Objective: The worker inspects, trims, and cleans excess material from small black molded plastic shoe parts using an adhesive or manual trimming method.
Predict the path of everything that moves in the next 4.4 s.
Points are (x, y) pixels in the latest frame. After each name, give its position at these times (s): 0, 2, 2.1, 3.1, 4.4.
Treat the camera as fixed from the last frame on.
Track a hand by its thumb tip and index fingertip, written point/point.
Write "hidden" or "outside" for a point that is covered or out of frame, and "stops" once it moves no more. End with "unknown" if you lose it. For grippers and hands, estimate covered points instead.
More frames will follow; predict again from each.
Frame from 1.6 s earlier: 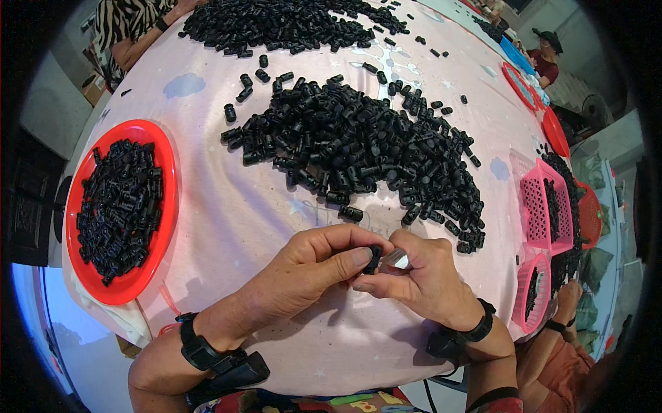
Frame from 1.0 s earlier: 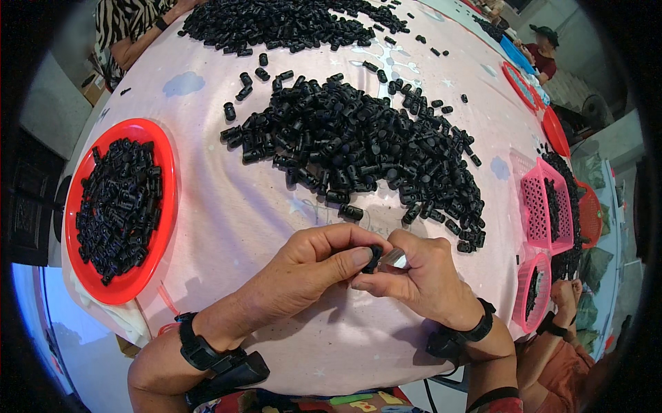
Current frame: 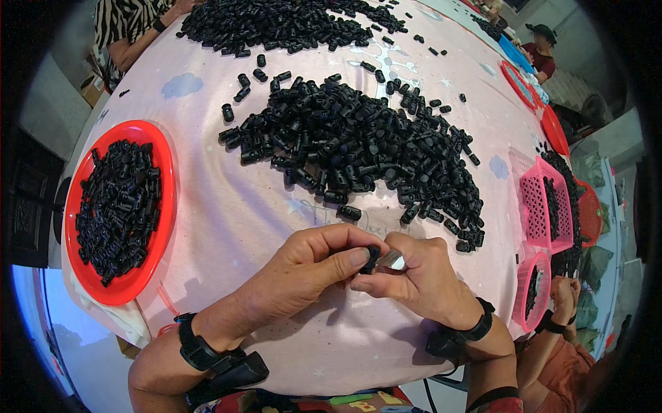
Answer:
white-handled trimming knife: (392, 261) (425, 255) (424, 255) (394, 263) (393, 263)
right hand: (357, 291)/(383, 265) (385, 262)/(378, 243) (385, 262)/(378, 243) (357, 293)/(383, 263) (358, 290)/(381, 264)

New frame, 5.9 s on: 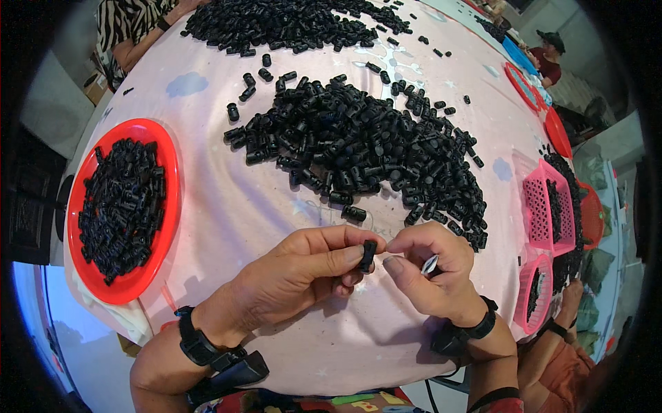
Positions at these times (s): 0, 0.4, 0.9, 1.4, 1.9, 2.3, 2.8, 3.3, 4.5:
small black plastic part: (367, 255) (372, 266) (380, 264) (383, 264) (378, 258) (379, 258) (378, 258) (379, 252) (383, 237)
white-handled trimming knife: (429, 265) (422, 265) (421, 270) (426, 267) (429, 254) (429, 259) (432, 251) (449, 249) (361, 265)
left hand: (359, 249)/(381, 243) (364, 258)/(383, 255) (370, 264)/(388, 258) (369, 264)/(388, 255) (362, 261)/(387, 248) (369, 262)/(384, 250) (367, 258)/(379, 250) (368, 255)/(381, 245) (369, 247)/(385, 233)
right hand: (389, 267)/(395, 247) (385, 273)/(377, 247) (384, 275)/(381, 256) (387, 276)/(382, 255) (390, 261)/(386, 244) (385, 265)/(385, 246) (394, 250)/(382, 242) (416, 248)/(408, 236) (532, 284)/(546, 267)

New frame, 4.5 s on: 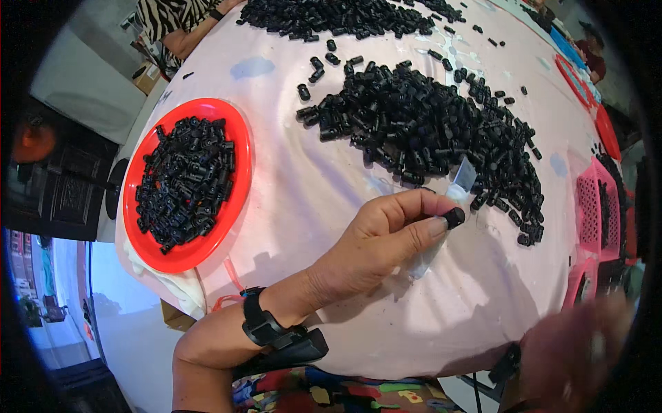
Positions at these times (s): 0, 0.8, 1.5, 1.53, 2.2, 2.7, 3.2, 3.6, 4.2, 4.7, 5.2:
right hand: (582, 281)/(596, 265) (584, 302)/(603, 287) (581, 312)/(604, 295) (580, 311)/(603, 295) (575, 317)/(602, 301) (570, 315)/(601, 297) (509, 300)/(547, 275) (494, 307)/(536, 284) (538, 295)/(584, 281) (563, 215)/(551, 209) (469, 205)/(453, 211)

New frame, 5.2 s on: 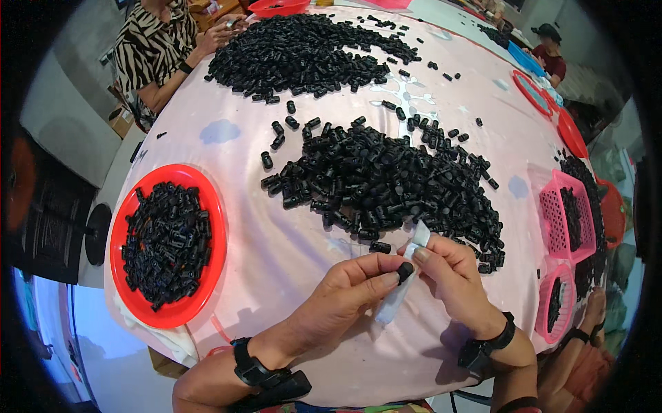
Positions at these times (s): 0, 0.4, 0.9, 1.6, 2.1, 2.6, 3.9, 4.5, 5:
small black plastic part: (404, 272) (393, 266) (401, 278) (404, 282) (407, 284) (406, 287) (384, 257) hidden hidden
white-handled trimming knife: (401, 282) (436, 267) (437, 268) (440, 270) (444, 277) (442, 271) (447, 262) (435, 248) (428, 244)
left hand: (394, 274)/(410, 267) (383, 269)/(399, 262) (387, 278)/(403, 275) (392, 283)/(410, 279) (395, 288)/(408, 281) (394, 286)/(406, 282) (378, 266)/(380, 248) (193, 222)/(190, 197) (372, 256)/(379, 238)
right hand: (420, 251)/(407, 258) (443, 247)/(428, 250) (412, 282)/(401, 263) (416, 279)/(405, 270) (413, 288)/(404, 272) (421, 275)/(404, 272) (429, 264)/(417, 252) (422, 243)/(411, 240) (418, 247)/(408, 238)

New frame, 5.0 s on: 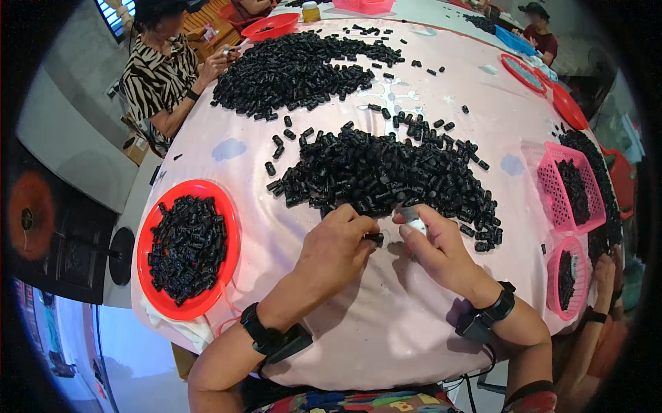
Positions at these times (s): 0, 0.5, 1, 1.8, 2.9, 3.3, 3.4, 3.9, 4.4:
white-handled trimming knife: (415, 224) (420, 245) (419, 244) (424, 248) (414, 260) stops
small black plastic part: (374, 239) (392, 246) (393, 252) (387, 256) stops
left hand: (368, 243)/(373, 225) (387, 252)/(394, 245) (386, 257)/(398, 254) (379, 254)/(393, 252) (381, 257)/(397, 253) stops
right hand: (408, 229)/(399, 223) (402, 250)/(393, 236) (404, 254)/(394, 242) (416, 249)/(408, 245) (385, 286)/(407, 264) (385, 287)/(408, 263) unknown

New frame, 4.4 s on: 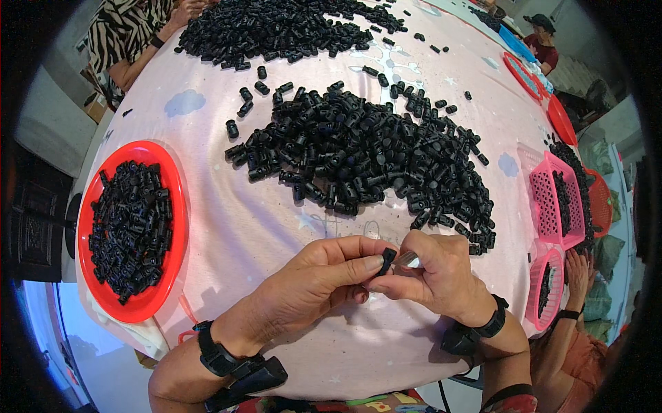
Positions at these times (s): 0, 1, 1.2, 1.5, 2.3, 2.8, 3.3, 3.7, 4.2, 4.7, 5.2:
white-handled trimming knife: (409, 260) (410, 261) (410, 261) (409, 261) (409, 261) (408, 261) (432, 266) (433, 263) (432, 266) (419, 265) (412, 264)
small black plastic part: (386, 261) (387, 261) (387, 261) (387, 260) (388, 260) (387, 259) (386, 264) (390, 253) (387, 248) (384, 259) (386, 263)
left hand: (378, 257)/(393, 255) (378, 257)/(393, 254) (378, 256)/(393, 254) (378, 256)/(393, 254) (379, 257)/(393, 256) (381, 257)/(394, 256) (375, 257)/(390, 255) (371, 247)/(388, 242) (371, 245)/(387, 239) (379, 254)/(394, 246) (381, 257)/(397, 249)
right hand: (374, 292)/(406, 264) (373, 292)/(409, 263) (374, 292)/(409, 263) (373, 292)/(411, 263) (374, 292)/(412, 265) (374, 287)/(410, 265) (385, 281)/(404, 257) (397, 266)/(397, 246) (394, 265)/(399, 243) (381, 284)/(406, 265) (375, 293)/(403, 263)

